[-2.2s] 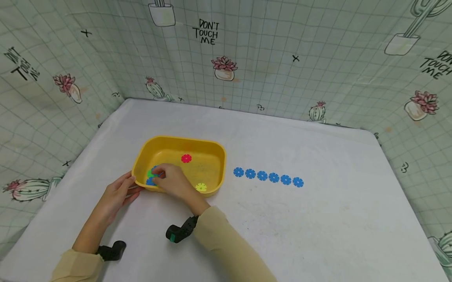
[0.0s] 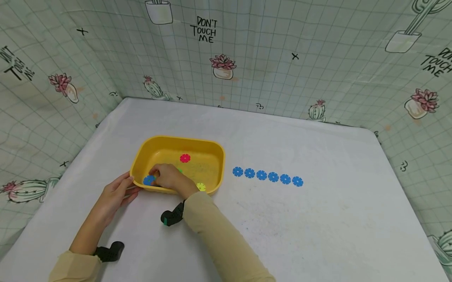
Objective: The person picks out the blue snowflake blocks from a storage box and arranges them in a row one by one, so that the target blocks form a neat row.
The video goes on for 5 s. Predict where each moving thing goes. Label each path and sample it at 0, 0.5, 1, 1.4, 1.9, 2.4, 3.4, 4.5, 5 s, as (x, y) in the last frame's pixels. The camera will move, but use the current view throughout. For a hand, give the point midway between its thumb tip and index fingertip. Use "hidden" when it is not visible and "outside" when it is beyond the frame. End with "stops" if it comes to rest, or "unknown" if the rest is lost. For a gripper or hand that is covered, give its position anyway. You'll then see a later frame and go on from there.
blue snowflake block: (149, 180) (150, 183) (151, 183) (153, 183) (162, 183) (177, 174) (249, 170) (299, 176) (307, 177)
right hand: (153, 179) (154, 182) (156, 182) (159, 182) (167, 180) (183, 171) (254, 167) (303, 173) (310, 174)

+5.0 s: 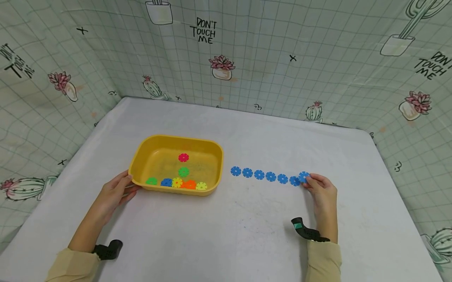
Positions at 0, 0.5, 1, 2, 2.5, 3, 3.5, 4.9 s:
right hand: (307, 174) (309, 175) (310, 180) (309, 183) (308, 183) (308, 182) (310, 181) (216, 175)

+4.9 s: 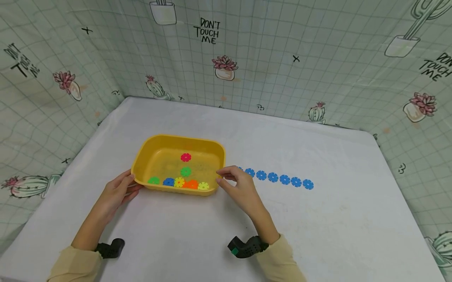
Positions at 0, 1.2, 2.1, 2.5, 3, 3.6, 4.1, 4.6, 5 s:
blue snowflake block: (169, 182) (169, 182) (165, 182) (164, 181) (167, 182) (168, 181) (170, 180) (172, 172) (180, 166)
right hand: (219, 175) (178, 177) (169, 180) (170, 181) (173, 181) (174, 182) (176, 177) (179, 170) (187, 163)

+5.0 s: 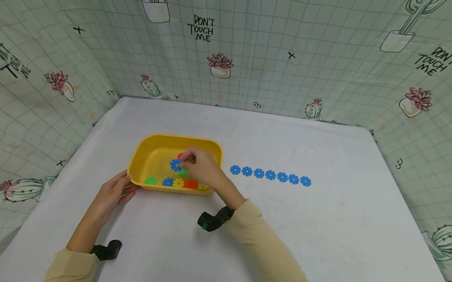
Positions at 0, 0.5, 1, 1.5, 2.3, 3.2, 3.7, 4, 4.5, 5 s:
blue snowflake block: (177, 165) (202, 164) (241, 166) (271, 172) (306, 179) (319, 184) stops
right hand: (183, 163) (209, 163) (248, 165) (277, 172) (309, 179) (322, 184) stops

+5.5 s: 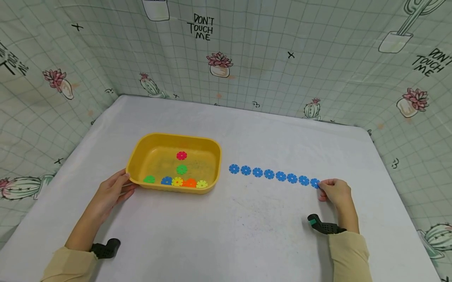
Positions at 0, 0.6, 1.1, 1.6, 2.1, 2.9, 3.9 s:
right hand: (319, 185) (321, 183) (319, 185) (299, 181) (257, 183) (201, 184) (159, 177)

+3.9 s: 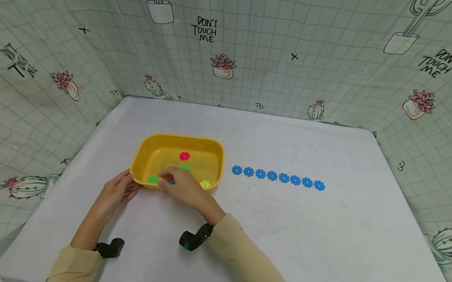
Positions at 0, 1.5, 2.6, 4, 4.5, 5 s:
blue snowflake block: (172, 182) hidden hidden (209, 171) (247, 171) (279, 174)
right hand: (162, 178) (171, 184) (174, 185) (209, 167) (248, 167) (281, 171)

